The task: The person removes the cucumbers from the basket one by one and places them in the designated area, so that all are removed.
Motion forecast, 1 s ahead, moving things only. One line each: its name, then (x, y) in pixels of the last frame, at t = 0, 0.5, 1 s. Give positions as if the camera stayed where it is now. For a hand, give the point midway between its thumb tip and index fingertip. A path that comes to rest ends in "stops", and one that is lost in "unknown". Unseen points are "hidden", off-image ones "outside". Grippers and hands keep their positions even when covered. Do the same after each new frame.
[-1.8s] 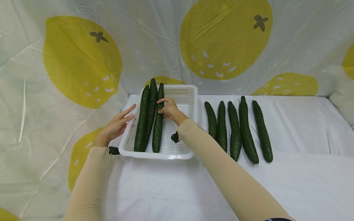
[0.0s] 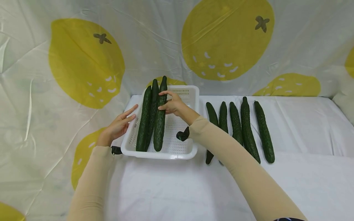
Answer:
dark green cucumber with tapered neck: (160, 114) (164, 109) (173, 107)
right hand: (155, 101) (157, 94) (168, 90)

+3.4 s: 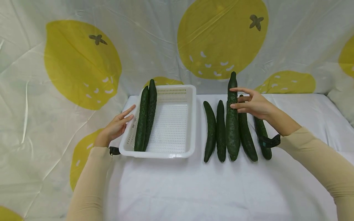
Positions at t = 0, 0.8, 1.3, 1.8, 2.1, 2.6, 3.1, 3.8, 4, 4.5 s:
dark green cucumber with tapered neck: (232, 114) (249, 118) (263, 122) (275, 122) (279, 124) (277, 126) (277, 126) (275, 127) stops
right hand: (229, 97) (244, 101) (257, 104) (269, 105) (273, 108) (271, 111) (270, 112) (268, 114) stops

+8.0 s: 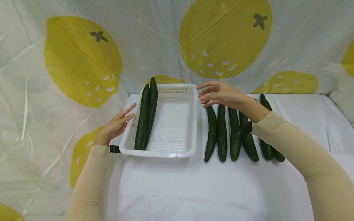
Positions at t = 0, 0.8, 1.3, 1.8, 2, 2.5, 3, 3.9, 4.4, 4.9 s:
thick dark green cucumber: (142, 117) (142, 117) (142, 117) (142, 117) (142, 117) (142, 117) (143, 118) (143, 118) (144, 116) (146, 110)
right hand: (196, 94) (169, 94) (155, 98) (144, 104) (140, 106) (136, 109) (135, 112) (136, 113) (137, 112) (139, 104)

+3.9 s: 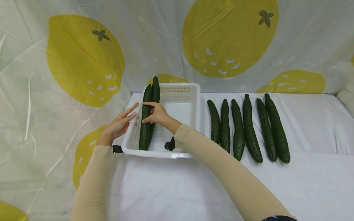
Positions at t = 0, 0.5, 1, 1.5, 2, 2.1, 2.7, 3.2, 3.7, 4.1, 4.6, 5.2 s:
thick dark green cucumber: (145, 117) (146, 116) (149, 110) (154, 103) (165, 99) (167, 98) (182, 101) (194, 105) (209, 110) (219, 113) (228, 116) (239, 117)
right hand: (138, 112) (139, 111) (141, 103) (147, 95) (159, 89) (162, 88) (178, 89) (190, 93) (206, 97) (216, 102) (226, 105) (237, 105)

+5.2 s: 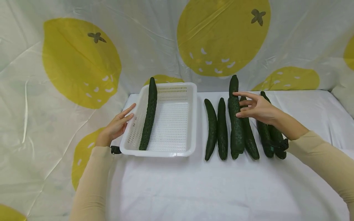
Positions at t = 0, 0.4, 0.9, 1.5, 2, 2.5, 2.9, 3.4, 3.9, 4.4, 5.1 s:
thick dark green cucumber: (235, 115) (245, 116) (257, 117) (273, 120) (285, 122) (291, 124) (291, 125) (290, 125) stops
right hand: (233, 104) (242, 105) (253, 106) (268, 109) (281, 111) (286, 112) (286, 114) (284, 115) (283, 116) (281, 117) (284, 116)

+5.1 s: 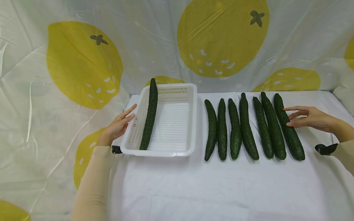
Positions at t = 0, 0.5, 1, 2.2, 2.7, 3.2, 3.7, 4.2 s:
right hand: (284, 117) (283, 107) (264, 100) (205, 92) (184, 90) (171, 90) (159, 95) (151, 101)

